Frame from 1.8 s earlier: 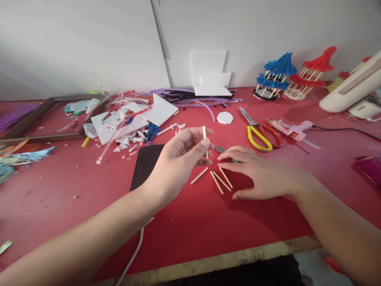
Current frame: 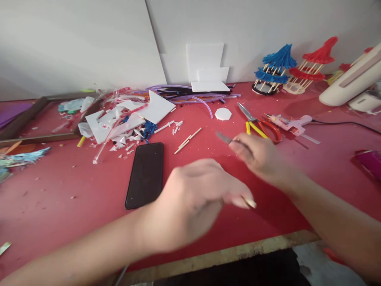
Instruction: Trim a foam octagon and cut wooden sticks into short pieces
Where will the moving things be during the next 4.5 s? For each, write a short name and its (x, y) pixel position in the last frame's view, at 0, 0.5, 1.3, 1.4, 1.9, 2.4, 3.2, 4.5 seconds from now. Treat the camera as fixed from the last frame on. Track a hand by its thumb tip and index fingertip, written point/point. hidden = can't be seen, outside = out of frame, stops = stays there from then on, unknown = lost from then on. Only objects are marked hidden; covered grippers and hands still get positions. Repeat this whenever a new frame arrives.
green-handled craft knife: (233, 144) (234, 165) (232, 164) (232, 165) (232, 160) (250, 130) (244, 135) (233, 148)
short wooden stick: (250, 203) (223, 158) (225, 158) (225, 159) (208, 160) (197, 160) (207, 172) (207, 172)
short wooden stick: (184, 143) (184, 143) (184, 143) (184, 143) (184, 143) (185, 142) (185, 140) (213, 152)
left hand: (219, 177)/(241, 191) (208, 160)/(227, 162) (200, 164)/(225, 163) (201, 164)/(225, 164) (204, 161)/(220, 166) (200, 150)/(201, 150) (184, 144)/(181, 142) (203, 153)/(211, 156)
right hand: (238, 146)/(242, 155) (230, 177)/(233, 176) (228, 177)/(234, 175) (228, 177)/(235, 177) (226, 163)/(240, 169) (236, 138)/(248, 145) (233, 141)/(244, 147) (230, 155)/(231, 154)

